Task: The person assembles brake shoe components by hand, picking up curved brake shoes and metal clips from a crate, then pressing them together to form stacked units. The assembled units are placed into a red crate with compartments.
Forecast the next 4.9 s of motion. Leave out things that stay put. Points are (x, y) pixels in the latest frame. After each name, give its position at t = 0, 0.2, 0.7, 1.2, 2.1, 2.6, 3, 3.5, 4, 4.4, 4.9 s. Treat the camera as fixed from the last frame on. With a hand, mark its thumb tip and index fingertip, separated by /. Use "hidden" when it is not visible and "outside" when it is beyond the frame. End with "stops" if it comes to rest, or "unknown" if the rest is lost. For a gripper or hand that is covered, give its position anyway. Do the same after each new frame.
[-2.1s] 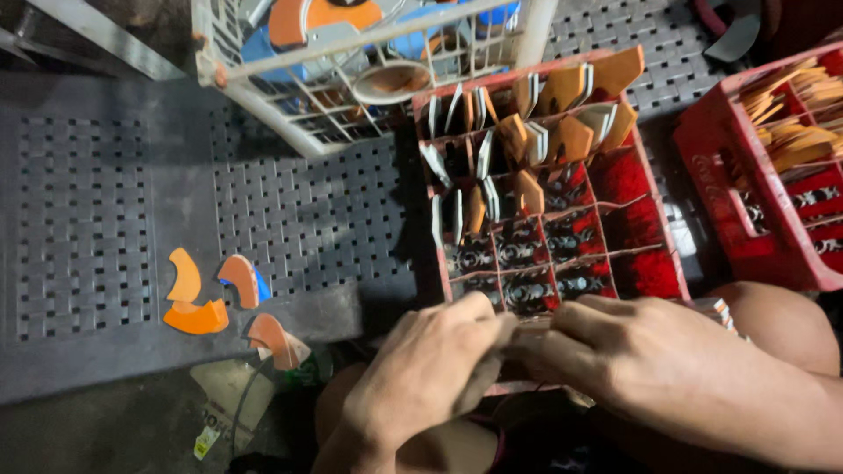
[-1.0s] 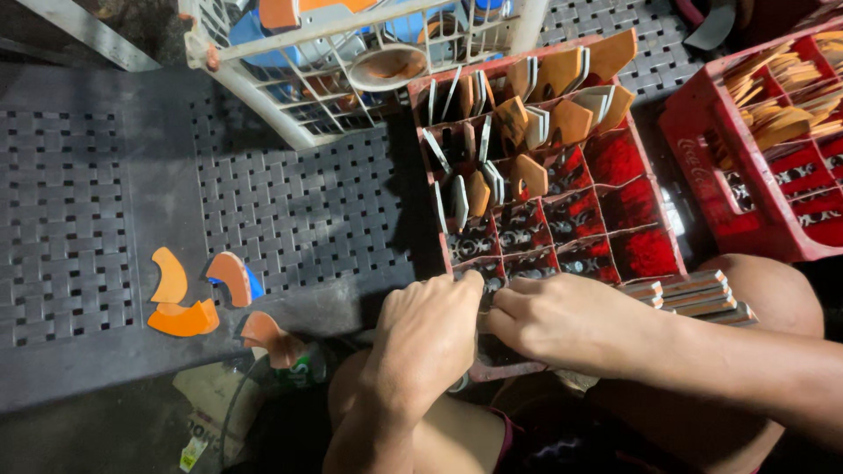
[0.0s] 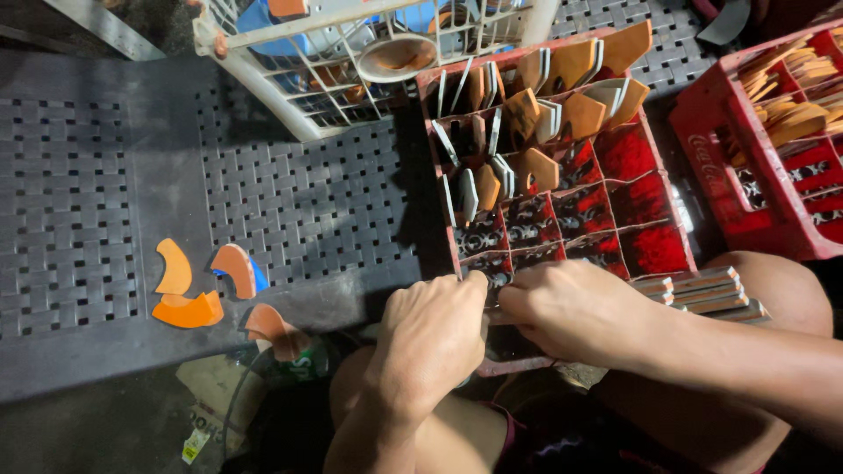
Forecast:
layered gray and orange brake shoe stack: (493, 317) (493, 317) (515, 330) stops
gray curved brake shoe plate: (503, 176) (503, 176) (503, 176) (503, 176) (531, 166) (554, 157) (598, 192) (661, 172) (641, 172) (654, 175) (650, 177)
orange curved brake shoe plate: (537, 171) (537, 171) (537, 171) (537, 171) (536, 186) (612, 160) (616, 192) (683, 166) (649, 175) (660, 177) (655, 179)
left hand: (466, 308)/(466, 303) (464, 306)/(465, 305) (442, 292)/(436, 283) (506, 219)/(513, 148) (511, 200)/(526, 165) (570, 197)/(555, 144) (630, 207)/(614, 145) (711, 189)/(637, 81) (672, 205)/(659, 185) (667, 181)/(682, 186) (666, 200)/(684, 201)
right hand: (525, 324)/(521, 310) (518, 327)/(524, 311) (529, 341)/(521, 283) (551, 210)/(544, 143) (549, 204)/(533, 161) (632, 203)/(629, 124) (635, 223)/(616, 125) (684, 197)/(652, 113) (662, 200)/(698, 31) (681, 181)/(724, 13) (669, 191)/(696, 50)

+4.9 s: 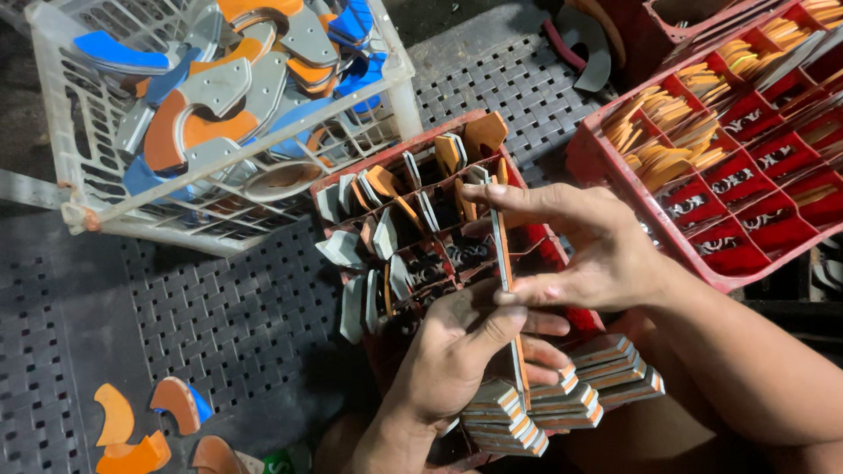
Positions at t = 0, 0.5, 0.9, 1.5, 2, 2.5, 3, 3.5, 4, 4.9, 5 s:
gray curved brake shoe plate: (504, 279) (502, 280) (507, 279) (508, 283) (510, 284) (515, 290) (533, 290) (582, 295) (578, 314) (302, 332) (295, 335)
orange curved brake shoe plate: (510, 279) (509, 280) (514, 279) (514, 283) (518, 282) (522, 290) (544, 286) (596, 312) (588, 315) (313, 307) (307, 304)
left hand: (516, 304)/(542, 292) (514, 304)/(537, 287) (518, 313)/(542, 283) (526, 335)/(544, 287) (530, 332)/(539, 288) (534, 341)/(544, 297) (550, 346)/(558, 295) (586, 362)/(597, 337) (576, 352)/(580, 334) (354, 317)/(333, 264) (349, 310)/(324, 255)
right hand: (510, 301)/(492, 187) (506, 285)/(484, 202) (521, 280)/(501, 202) (515, 293)/(494, 218) (513, 246)/(483, 196) (517, 311)/(491, 193) (590, 197)/(513, 220) (643, 119)/(591, 234) (623, 146)/(588, 252) (413, 317)/(388, 273) (412, 316)/(392, 276)

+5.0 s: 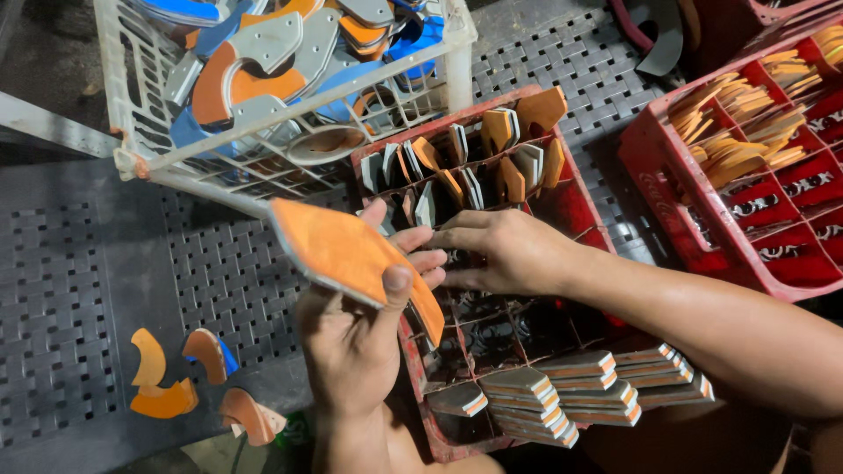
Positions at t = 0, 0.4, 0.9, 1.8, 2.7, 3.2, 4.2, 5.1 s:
gray curved brake shoe plate: (345, 290) (374, 237) (435, 241) (563, 250) (571, 263) (567, 268) (585, 273) (694, 288)
orange curved brake shoe plate: (358, 261) (380, 228) (445, 241) (566, 249) (572, 262) (568, 267) (584, 272) (702, 287)
gray curved brake shoe plate: (457, 250) (459, 252) (541, 218) (550, 241) (566, 262) (561, 267) (578, 272) (682, 285)
left hand: (402, 269)/(376, 213) (398, 246)/(390, 205) (443, 258)/(442, 225) (539, 270)/(534, 243) (568, 290)/(579, 270) (567, 288)/(576, 268) (582, 316)/(597, 296) (657, 357)/(673, 329)
right hand: (451, 287)/(435, 244) (471, 277)/(450, 233) (581, 237)/(552, 163) (580, 246)/(555, 185) (565, 268)/(557, 139) (560, 267)/(549, 146) (582, 285)/(572, 166) (804, 70)/(689, 214)

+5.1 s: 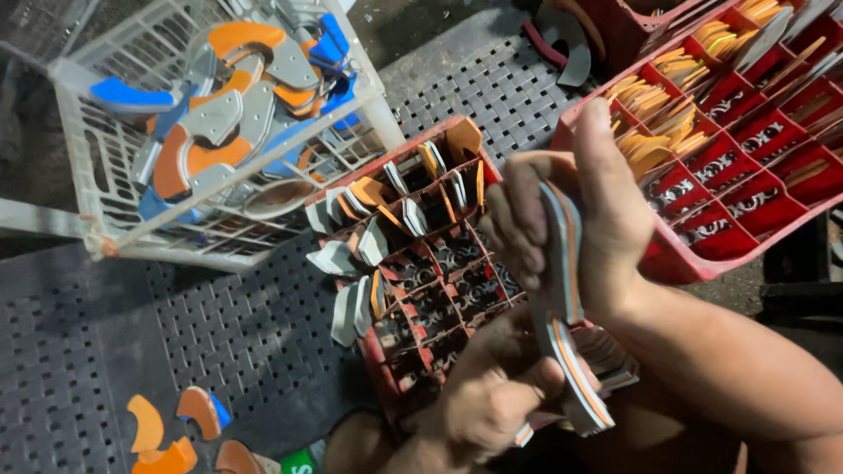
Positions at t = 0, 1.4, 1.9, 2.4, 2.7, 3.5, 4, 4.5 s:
gray curved brake shoe plate: (572, 300) (446, 430) (412, 442) (447, 429) stops
orange curved brake shoe plate: (566, 300) (426, 452) (394, 466) (412, 459) (424, 455) stops
gray curved brake shoe plate: (552, 300) (431, 455) (399, 467) (411, 455) stops
pale gray curved brake shoe plate: (362, 305) (362, 305) (362, 305) (362, 305) (362, 305) (352, 329) (268, 352) (241, 383)
orange curved brake shoe plate: (378, 294) (378, 294) (378, 294) (378, 294) (378, 294) (380, 329) (369, 327) (367, 337)
left hand: (562, 367)/(580, 338) outside/(397, 449) outside/(384, 469) (344, 463)/(354, 437) (371, 377)/(344, 312) (349, 375)/(330, 344) (288, 387)/(216, 383) (263, 408)/(182, 410)
right hand: (598, 111)/(551, 236) outside/(491, 445) outside/(421, 444) (456, 428)/(431, 393) (408, 361)/(388, 288) (395, 346)/(372, 322) (402, 376)/(385, 373) (378, 379)/(342, 361)

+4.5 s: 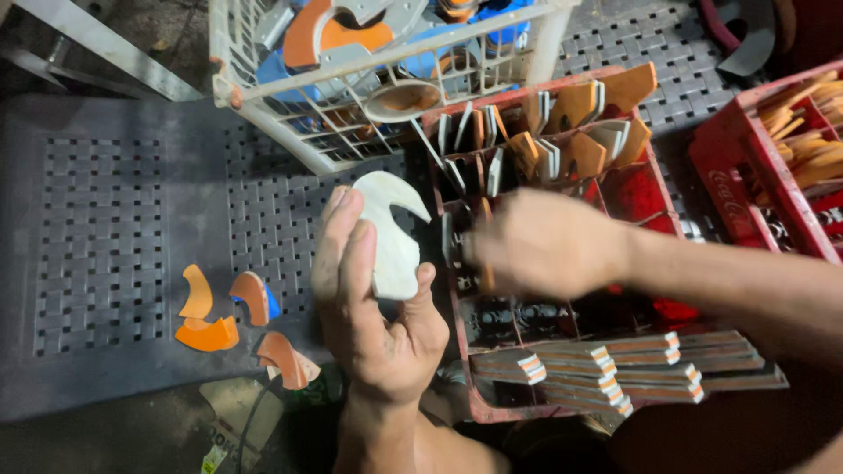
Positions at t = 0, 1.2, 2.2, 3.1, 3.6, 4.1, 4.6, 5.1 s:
pale gray curved brake shoe plate: (389, 233) (651, 208) (664, 202) (660, 201) (658, 202) (650, 206) (666, 200) (660, 200)
orange curved brake shoe plate: (486, 244) (680, 207) (686, 200) (679, 199) (681, 201) (671, 203) (689, 196) (676, 197)
left hand: (431, 256)/(367, 222) (693, 239)/(637, 161) (662, 240)/(662, 209) (659, 250)/(665, 233) (652, 242)/(647, 236) (652, 246)/(659, 235) (662, 258)/(658, 228) (652, 259)/(652, 237)
right hand: (489, 288)/(464, 256) (682, 241)/(658, 156) (660, 223)/(692, 77) (670, 224)/(665, 108) (692, 160)/(641, 123) (655, 221)/(638, 110) (677, 221)/(662, 111) (665, 212)/(655, 123)

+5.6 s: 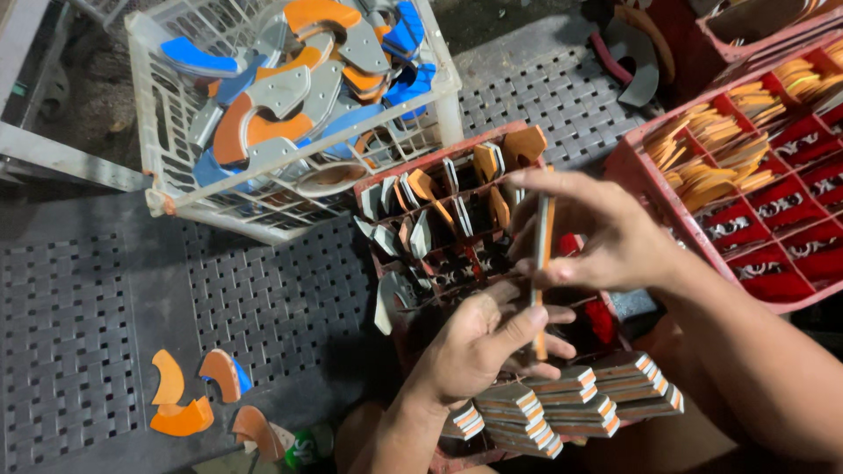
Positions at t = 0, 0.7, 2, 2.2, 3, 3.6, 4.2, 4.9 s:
pale gray curved brake shoe plate: (539, 261) (537, 257) (550, 268) (551, 294) (491, 300) (265, 286) (318, 254) (505, 247)
orange curved brake shoe plate: (547, 261) (547, 262) (560, 286) (562, 315) (498, 307) (258, 287) (327, 253) (510, 247)
gray curved brake shoe plate: (386, 304) (386, 304) (386, 304) (386, 304) (386, 304) (402, 302) (421, 299) (518, 240)
left hand: (535, 308)/(554, 287) (539, 315)/(532, 279) (542, 322)/(545, 283) (508, 298)/(548, 279) (472, 270)/(510, 307) (259, 304)/(280, 271) (326, 274)/(336, 257) (497, 272)/(501, 249)
right hand: (533, 276)/(512, 178) (587, 250)/(529, 124) (612, 153)/(568, 196) (610, 182)/(576, 214) (461, 143)/(470, 243) (403, 343)/(370, 285) (443, 335)/(400, 278) (527, 248)/(504, 188)

